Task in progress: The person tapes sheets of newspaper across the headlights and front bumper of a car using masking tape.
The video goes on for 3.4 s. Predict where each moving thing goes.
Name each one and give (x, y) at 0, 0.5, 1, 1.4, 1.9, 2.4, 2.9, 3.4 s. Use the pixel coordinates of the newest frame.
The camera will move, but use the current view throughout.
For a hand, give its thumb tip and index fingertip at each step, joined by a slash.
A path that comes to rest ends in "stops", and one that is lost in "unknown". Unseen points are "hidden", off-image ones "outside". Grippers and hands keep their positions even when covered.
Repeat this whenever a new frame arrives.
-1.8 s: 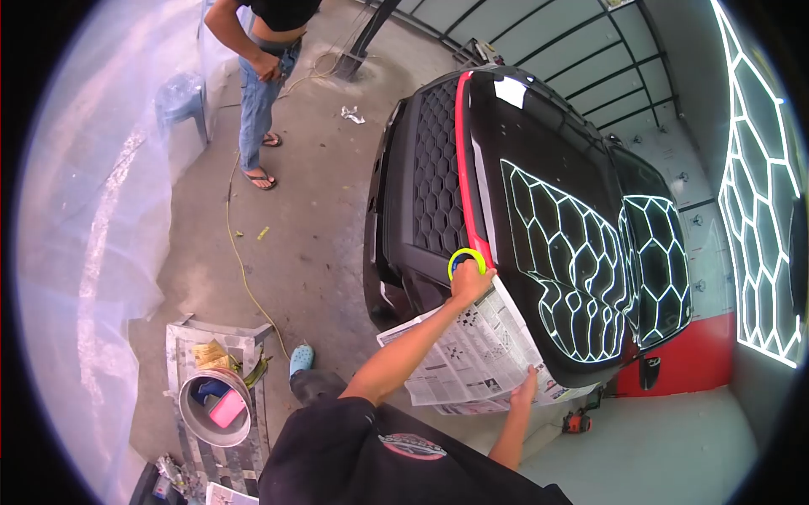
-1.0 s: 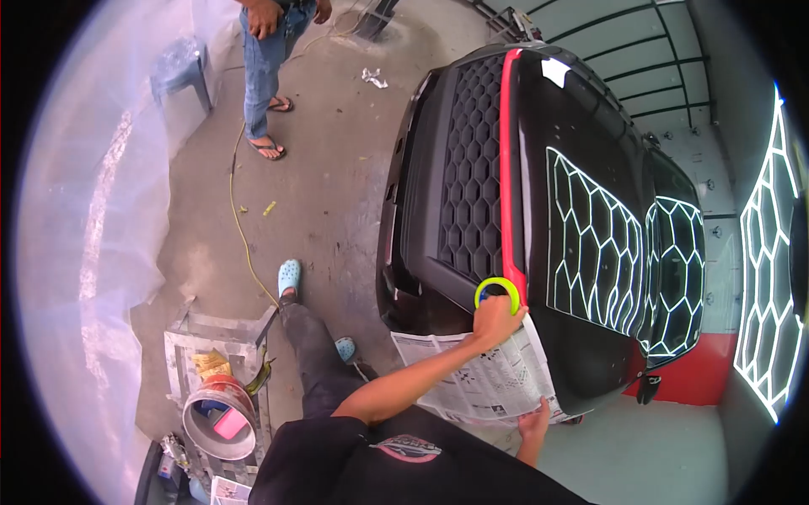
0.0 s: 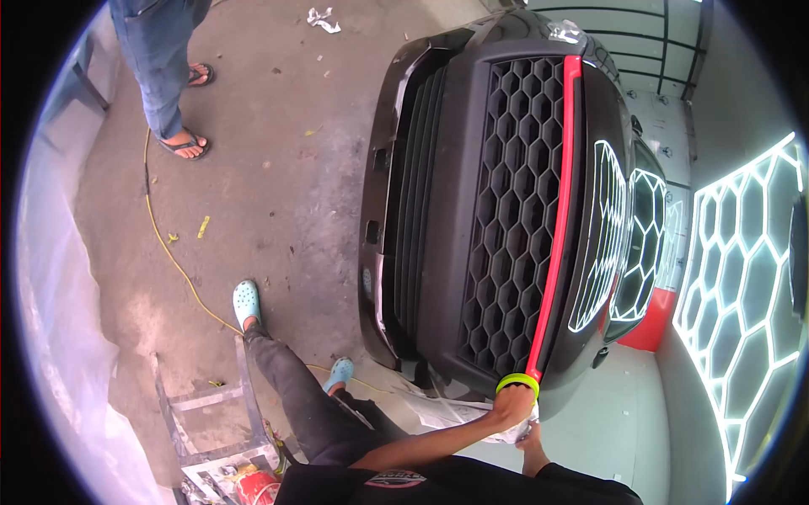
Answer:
newspaper sheet with crosswords: (465, 414) (497, 425) (505, 424) (504, 421) (514, 428) (504, 422) stops

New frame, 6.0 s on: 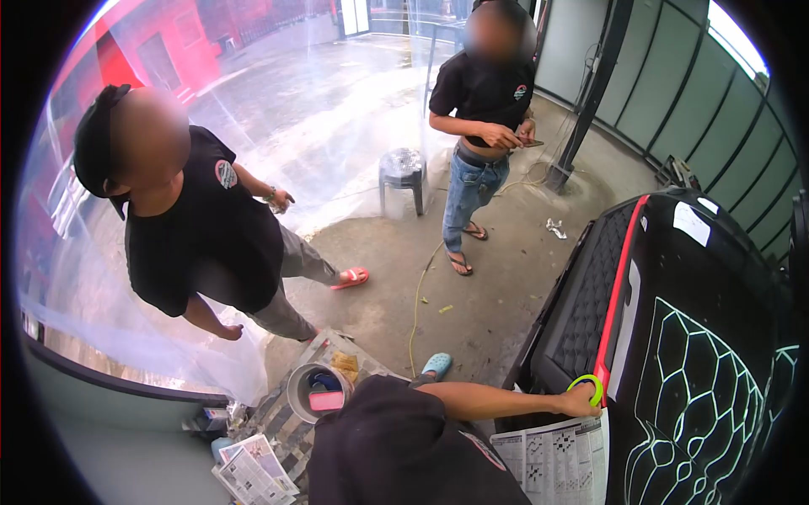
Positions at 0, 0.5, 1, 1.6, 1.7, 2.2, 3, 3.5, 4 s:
newspaper sheet with crosswords: (556, 465) (557, 473) (559, 472) (576, 472) stops

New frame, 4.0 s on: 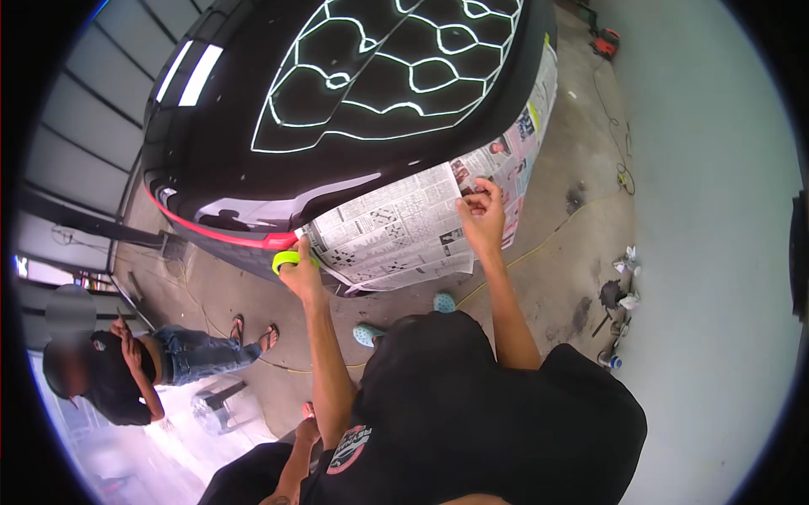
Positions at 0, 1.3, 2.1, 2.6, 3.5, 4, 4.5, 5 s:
yellow-green masking tape roll: (289, 261) (285, 262) (283, 267) (354, 252) (359, 256) (366, 262) (361, 270) (363, 273)
left hand: (302, 238)/(303, 241) (300, 239)/(304, 243) (297, 243)/(300, 247) (388, 238)/(372, 235) (391, 265)/(389, 253) (403, 262)/(399, 267) (382, 267)/(374, 266) (379, 268)/(377, 269)
right hand: (458, 202)/(476, 181) (454, 187)/(465, 187) (422, 201)/(443, 192) (417, 203)/(439, 193) (386, 247)/(376, 235) (391, 257)/(385, 251) (393, 246)/(392, 241) (392, 249)/(388, 240)

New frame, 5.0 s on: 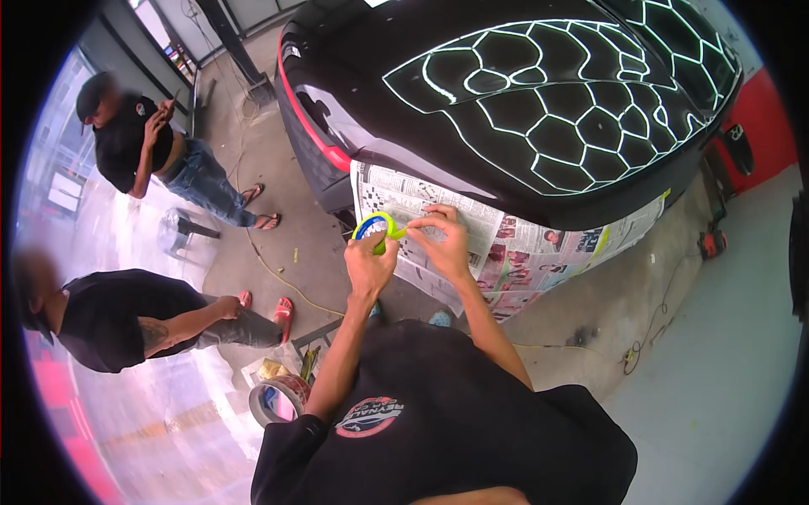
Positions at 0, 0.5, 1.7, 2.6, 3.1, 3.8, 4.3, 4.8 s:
yellow-green masking tape roll: (374, 231) (342, 236) (354, 215) (319, 160) (316, 155) (317, 168) (316, 168) (317, 177)
short piece of yellow tape: (399, 234) (398, 226) (388, 216) (350, 165) stops
left hand: (389, 238)/(387, 238) (324, 226)/(337, 229) (372, 217)/(371, 219) (345, 167)/(337, 168) (346, 165)/(328, 161) (345, 161)/(335, 166) (335, 159)/(331, 164) (356, 165)/(327, 167)
right hand: (410, 234)/(413, 225) (411, 227)/(414, 220) (407, 222)/(416, 196) (407, 220)/(409, 208) stops

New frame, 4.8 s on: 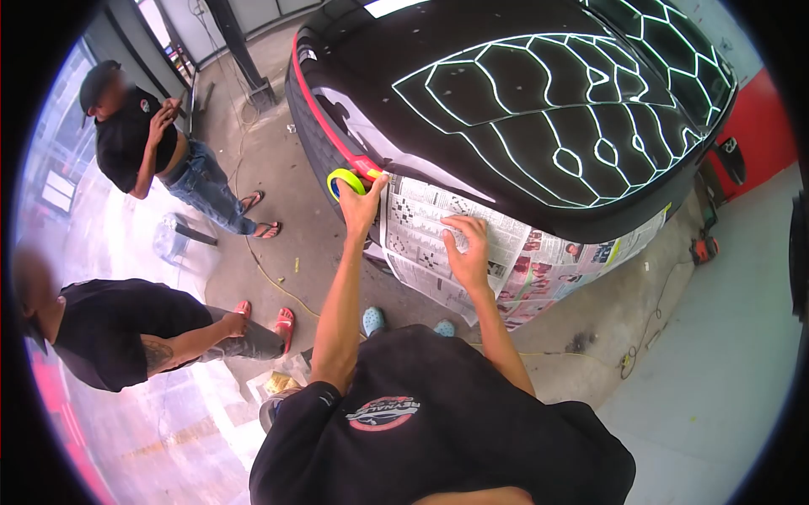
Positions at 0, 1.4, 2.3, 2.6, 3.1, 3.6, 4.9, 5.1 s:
yellow-green masking tape roll: (345, 186) (464, 311) (404, 377) (420, 377) (446, 366) (479, 358) (374, 358) (411, 335)
left hand: (387, 176)/(355, 176) (458, 306)/(471, 310) (409, 389)/(414, 380) (422, 389)/(429, 380) (448, 373)/(458, 365) (486, 360)/(489, 361) (351, 352)/(366, 342) (411, 323)/(422, 320)
right hand: (446, 234)/(446, 223) (471, 302)/(461, 289) (415, 382)/(418, 378) (430, 383)/(433, 378) (455, 363)/(458, 356) (490, 342)/(489, 339) (556, 274)/(557, 275) (566, 274)/(571, 274)

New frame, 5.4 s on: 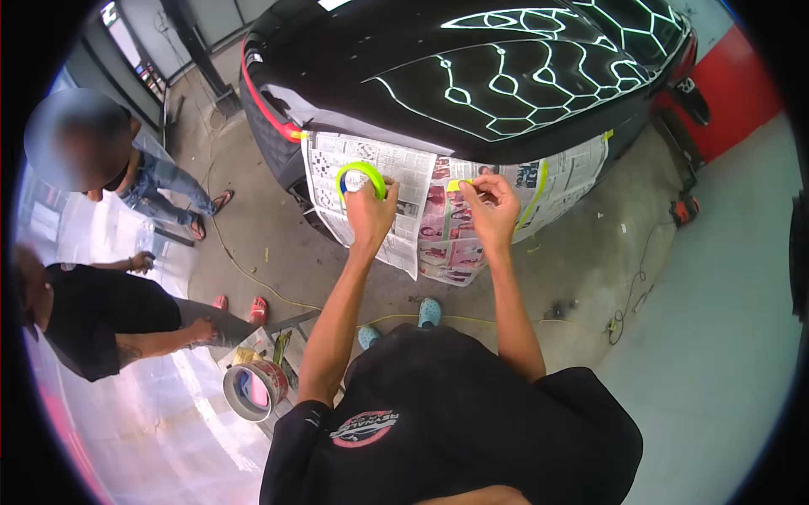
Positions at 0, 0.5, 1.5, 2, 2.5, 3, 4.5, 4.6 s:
yellow-green masking tape roll: (360, 182) (392, 160) (394, 157) (392, 158) (387, 170) (358, 389) (403, 470) (400, 475)
folded newspaper sheet: (304, 501) (304, 501) (304, 501) (304, 501) (304, 501) (304, 501) outside outside
short piece of yellow tape: (455, 186) (444, 177) (434, 166) stops
left hand: (396, 188)/(391, 187) (424, 173)/(415, 175) (428, 165)/(409, 171) (427, 165)/(407, 170) (424, 176)/(410, 177) (369, 374)/(366, 384) (386, 478)/(389, 475) (385, 480)/(388, 478)
right hand: (463, 186)/(475, 182) (450, 179)/(455, 172) (440, 162)/(468, 157) (446, 166)/(473, 159) (453, 181)/(468, 171) (391, 320)/(388, 314) (407, 413)/(403, 405) (411, 412)/(406, 404)

